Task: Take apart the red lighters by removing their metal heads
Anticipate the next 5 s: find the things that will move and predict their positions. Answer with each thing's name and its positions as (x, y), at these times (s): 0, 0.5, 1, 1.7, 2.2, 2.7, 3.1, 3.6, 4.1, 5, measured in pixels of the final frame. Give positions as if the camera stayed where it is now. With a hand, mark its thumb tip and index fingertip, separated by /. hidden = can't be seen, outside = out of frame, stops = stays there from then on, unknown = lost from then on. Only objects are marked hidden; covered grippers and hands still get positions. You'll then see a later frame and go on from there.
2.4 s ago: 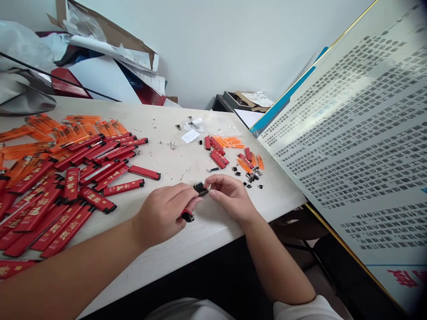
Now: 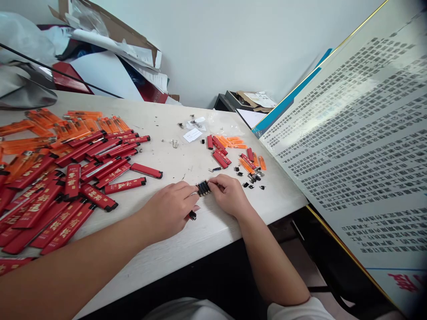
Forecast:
small black igniter: (217, 169) (217, 169) (216, 169) (214, 177) (212, 182) stops
left hand: (195, 204)/(197, 203) (193, 204)/(196, 204) (193, 204)/(197, 205) (193, 204)/(195, 203) (193, 204)/(195, 204) (193, 204)/(196, 204) (194, 204)/(196, 204) (193, 204)/(195, 204) (188, 197)/(188, 202) (203, 214)/(191, 205)
right hand: (210, 184)/(206, 186) (210, 183)/(206, 186) (221, 171)/(215, 166) (217, 179)/(216, 180) (216, 185)/(210, 184) (218, 188)/(210, 185) (215, 188)/(209, 186) (216, 188)/(208, 187) (217, 185)/(210, 185) (222, 173)/(221, 179)

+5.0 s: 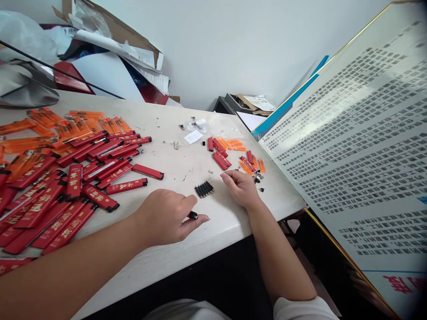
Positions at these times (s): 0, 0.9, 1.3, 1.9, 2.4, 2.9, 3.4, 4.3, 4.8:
red lighter: (191, 215) (190, 213) (187, 211) (186, 195) (183, 183) (177, 175) (175, 171) (169, 185) (168, 185)
left hand: (205, 215)/(192, 207) (205, 212)/(196, 210) (201, 206)/(196, 211) (200, 199)/(196, 186) (192, 187)/(186, 179) (183, 179)/(184, 170) (182, 175)/(183, 165) (183, 183)/(173, 180) (182, 183)/(171, 181)
right hand: (222, 175)/(221, 181) (217, 181)/(217, 184) (218, 180)/(216, 184) (217, 177)/(216, 181) (217, 177)/(217, 181) (218, 177)/(216, 179) (218, 177)/(216, 180) (219, 181)/(216, 183) (218, 183)/(216, 185)

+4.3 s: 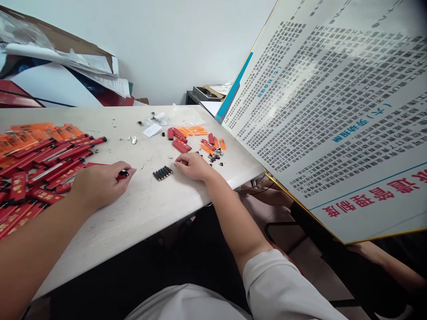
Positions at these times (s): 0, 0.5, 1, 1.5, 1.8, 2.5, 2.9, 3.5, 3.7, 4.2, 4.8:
left hand: (133, 170)/(128, 171) (137, 171)/(128, 172) (133, 170)/(126, 170) (125, 170)/(125, 170) (128, 170)/(126, 170) (129, 171)/(126, 170) (131, 172)/(129, 165) (127, 174)/(130, 172) stops

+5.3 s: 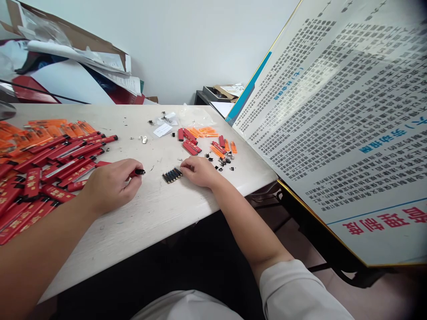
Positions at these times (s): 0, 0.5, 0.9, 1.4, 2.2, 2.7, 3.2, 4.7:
red lighter: (137, 172) (141, 167) (144, 169) (147, 169) (149, 170) (149, 170) (157, 170) (156, 172)
left hand: (137, 174)/(139, 173) (148, 170)/(153, 162) (148, 171)/(154, 165) (149, 172)/(156, 166) (151, 173)/(160, 166) (156, 172)/(156, 168) (163, 172)/(165, 174) (166, 175)/(173, 171)
right hand: (182, 169)/(181, 171) (157, 181)/(165, 177) (160, 178)/(165, 179) (157, 180)/(163, 184) (162, 169)/(158, 169) (167, 168)/(157, 163) (168, 162)/(168, 159) (166, 171)/(155, 170)

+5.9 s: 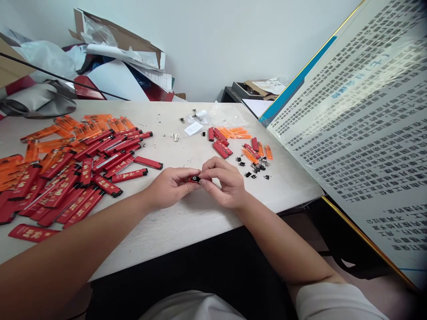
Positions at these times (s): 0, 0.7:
left hand: (204, 184)/(209, 179) (206, 158)/(211, 163)
right hand: (203, 180)/(201, 180) (209, 155)/(207, 163)

